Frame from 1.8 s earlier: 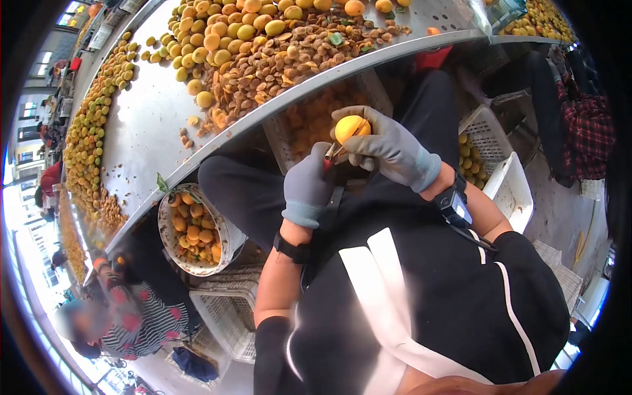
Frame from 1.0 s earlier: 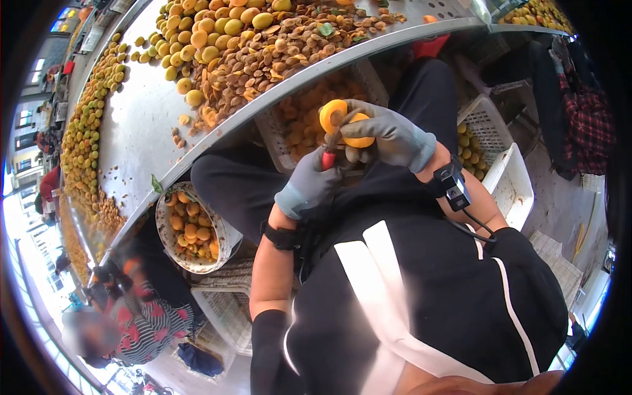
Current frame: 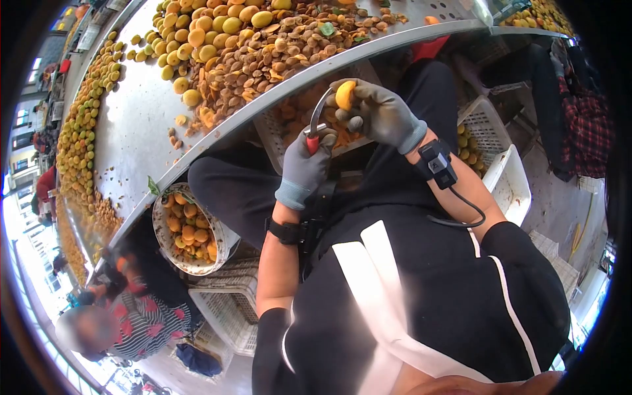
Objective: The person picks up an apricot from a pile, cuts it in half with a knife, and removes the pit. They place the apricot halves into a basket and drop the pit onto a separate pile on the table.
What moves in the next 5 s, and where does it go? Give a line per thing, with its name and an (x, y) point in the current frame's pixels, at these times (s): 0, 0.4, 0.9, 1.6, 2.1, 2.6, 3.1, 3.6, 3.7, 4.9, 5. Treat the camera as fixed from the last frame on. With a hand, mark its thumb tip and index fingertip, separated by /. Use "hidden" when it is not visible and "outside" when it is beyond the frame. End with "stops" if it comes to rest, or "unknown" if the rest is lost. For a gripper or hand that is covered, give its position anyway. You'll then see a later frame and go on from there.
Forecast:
red-handled curved knife: (313, 130) (329, 136) (314, 137) (316, 135) (319, 127) (324, 126) (340, 154) (341, 163) (341, 162) (337, 153) (338, 151)
yellow-orange apricot: (346, 95) (354, 113) hidden hidden hidden hidden hidden hidden hidden hidden hidden
orange apricot: outside outside outside outside (367, 19) (383, 26) (383, 117) (386, 133) (384, 133) (363, 131) (363, 131)
left hand: (332, 139)/(329, 130) (342, 145)/(341, 134) (327, 147)/(324, 139) (327, 142)/(326, 138) (334, 133)/(335, 123) (339, 133)/(336, 117) (343, 160)/(342, 130) (344, 172)/(340, 144) (343, 172)/(338, 145) (335, 166)/(331, 152) (334, 165)/(331, 151)
right hand: (360, 91)/(337, 85) (364, 112)/(344, 103) (366, 118)/(358, 105) outside (363, 15)/(357, 7) (393, 32)/(369, 19) (387, 139)/(359, 104) (376, 154)/(363, 119) (372, 153)/(361, 116) (366, 126)/(352, 118) (366, 128)/(352, 121)

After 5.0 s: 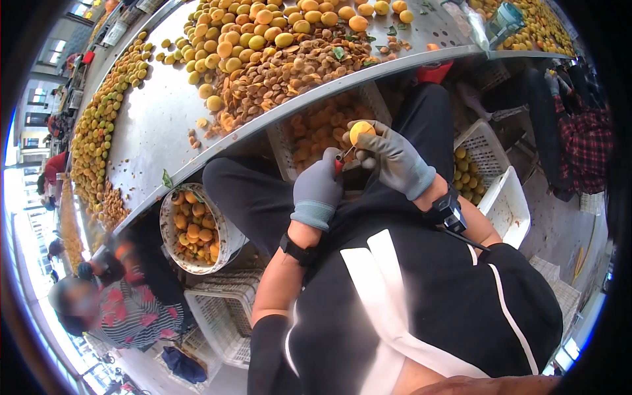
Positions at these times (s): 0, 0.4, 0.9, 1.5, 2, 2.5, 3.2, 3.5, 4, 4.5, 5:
red-handled curved knife: (342, 158) (340, 155) (335, 149) (338, 148) (344, 156) (330, 155) (342, 154) (346, 154) (339, 146) (337, 139) (321, 132)
orange apricot: (362, 133) (359, 134) (355, 127) (359, 128) (361, 133) (364, 128) (351, 159) (357, 139) (351, 150) (349, 142) (359, 128)
left hand: (337, 170)/(335, 157) (331, 163)/(331, 149) (325, 157)/(327, 137) (326, 154)/(330, 134) (345, 161)/(346, 146) (345, 169)/(345, 147) (366, 175)/(358, 139) (358, 163)/(340, 127) (365, 162)/(342, 127) (361, 153)/(343, 127) (340, 138)/(321, 119)
right hand: (365, 133)/(355, 128) (363, 132)/(350, 130) (353, 130)/(344, 123) (359, 132)/(350, 126) (364, 140)/(346, 120) (366, 134)/(355, 119) (359, 157)/(345, 154) (362, 136)/(349, 135) (357, 147)/(346, 142) (356, 141)/(344, 135) (366, 125)/(355, 112)

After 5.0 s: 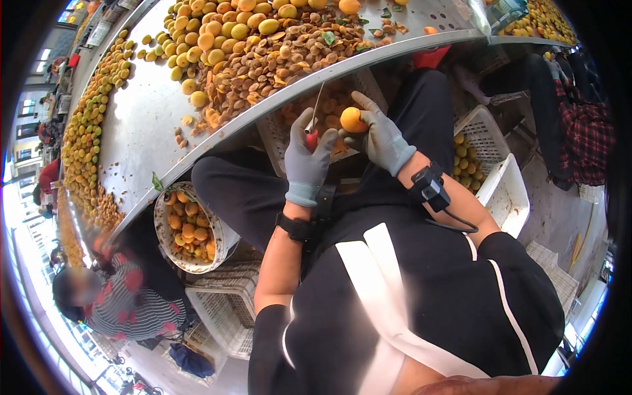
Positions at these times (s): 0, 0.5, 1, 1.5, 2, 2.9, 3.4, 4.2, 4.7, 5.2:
red-handled curved knife: (312, 126) (335, 143) (335, 160) (310, 142) (316, 143) (326, 141) (326, 161) (331, 170) stops
orange apricot: (354, 119) (365, 120) (358, 147) (349, 143) hidden hidden hidden hidden hidden hidden
yellow apricot: (401, 1) hidden hidden hidden outside (354, 73) (356, 109) (347, 144) (348, 151) (348, 155)
left hand: (333, 133)/(311, 113) (342, 150)/(333, 135) (336, 166)/(334, 153) (323, 155)/(323, 149) (328, 155)/(326, 147) (338, 150)/(336, 139) (334, 172)/(329, 153) (340, 177)/(330, 164) (336, 181)/(329, 168) (336, 180)/(330, 165)
right hand: (361, 117)/(348, 102) (362, 131)/(354, 103) (360, 156)/(344, 131) (363, 128)/(356, 115) outside (355, 111)/(348, 77) (368, 115)/(346, 99) (361, 147)/(341, 114) (362, 155)/(339, 124) (364, 157)/(339, 127)

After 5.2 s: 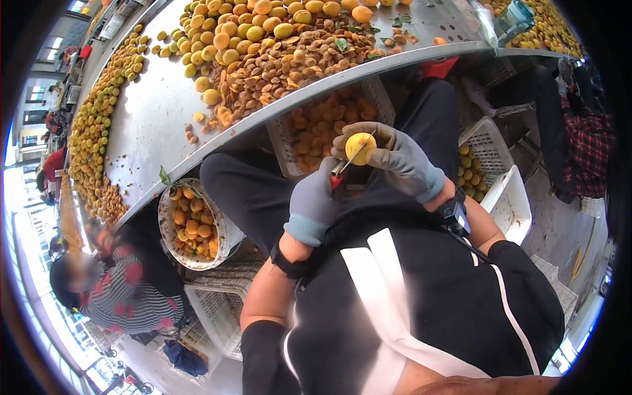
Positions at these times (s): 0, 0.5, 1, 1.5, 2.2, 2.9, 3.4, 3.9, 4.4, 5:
red-handled curved knife: (339, 172) (341, 165) (345, 157) (345, 153) (348, 154) (345, 151) (349, 158) (341, 148) (331, 141) (339, 146)
yellow apricot: (360, 148) (356, 142) (361, 138) (364, 132) (365, 135) (357, 139) (364, 130) (362, 129) (366, 137) (368, 132)
left hand: (343, 181)/(338, 166) (347, 176)/(340, 163) (342, 173)/(339, 155) (345, 167)/(339, 151) (345, 161)/(341, 151) (353, 163)/(351, 149) (350, 172)/(350, 159) (339, 156)/(337, 148) (339, 155)/(335, 150) (340, 161)/(343, 148)
right hand: (372, 157)/(349, 129) (361, 156)/(353, 126) (363, 146)/(355, 128) (372, 138)/(363, 118) (374, 135)/(358, 133) (367, 147)/(352, 121) (363, 137)/(348, 126) (365, 136)/(355, 123) (373, 128)/(361, 119) (374, 124)/(364, 118)

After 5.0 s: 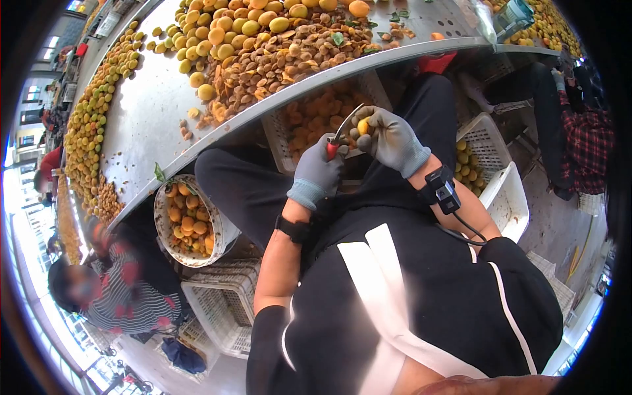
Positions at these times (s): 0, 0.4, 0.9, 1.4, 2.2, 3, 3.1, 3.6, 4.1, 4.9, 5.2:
red-handled curved knife: (335, 140) (334, 142) (313, 137) (306, 141) (325, 148) (330, 148) (330, 157) (330, 150) (337, 146) stops
yellow apricot: (364, 126) (364, 128) (352, 105) hidden hidden hidden hidden hidden hidden hidden hidden
greenish-yellow apricot: outside outside outside outside outside (362, 110) (363, 121) (351, 121) (353, 123) (358, 128) (356, 132)
left hand: (336, 156)/(339, 142) (337, 156)/(339, 144) (327, 146)/(326, 138) (319, 145)/(318, 140) (327, 154)/(322, 147) (340, 150)/(334, 130) (337, 158)/(333, 142) (335, 161)/(329, 145) stops
right hand: (371, 118)/(360, 112) (368, 123)/(360, 113) (353, 113)/(347, 107) (349, 114)/(338, 100) (392, 2)/outside (357, 133)/(346, 94) (358, 147)/(346, 106) (344, 141)/(336, 109) (355, 131)/(342, 105) (360, 141)/(347, 120) (373, 124)/(347, 116)

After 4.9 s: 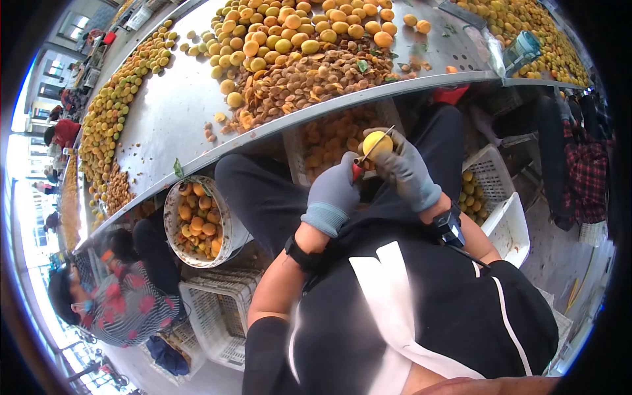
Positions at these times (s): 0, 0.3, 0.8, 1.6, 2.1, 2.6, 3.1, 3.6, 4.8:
red-handled curved knife: (360, 162) (359, 164) (356, 162) (305, 93) stops
greenish-yellow apricot: (377, 145) (375, 149) (372, 148) (377, 122) (368, 123) (355, 137) (378, 152) (391, 155) (405, 152)
left hand: (357, 173)/(351, 164) (355, 176)/(350, 164) (352, 170)/(349, 161) (310, 99)/(288, 69) (321, 89)/(286, 57) (370, 155)/(352, 116) (391, 177)/(369, 133) (397, 161)/(376, 135) (419, 163)/(395, 134)
right hand: (379, 155)/(368, 137) (391, 142)/(368, 135) (378, 150)/(361, 139) (386, 106)/(367, 121) (373, 109)/(362, 122) (356, 102)/(333, 111) (363, 145)/(348, 127) (373, 162)/(361, 129) (391, 135)/(380, 122)

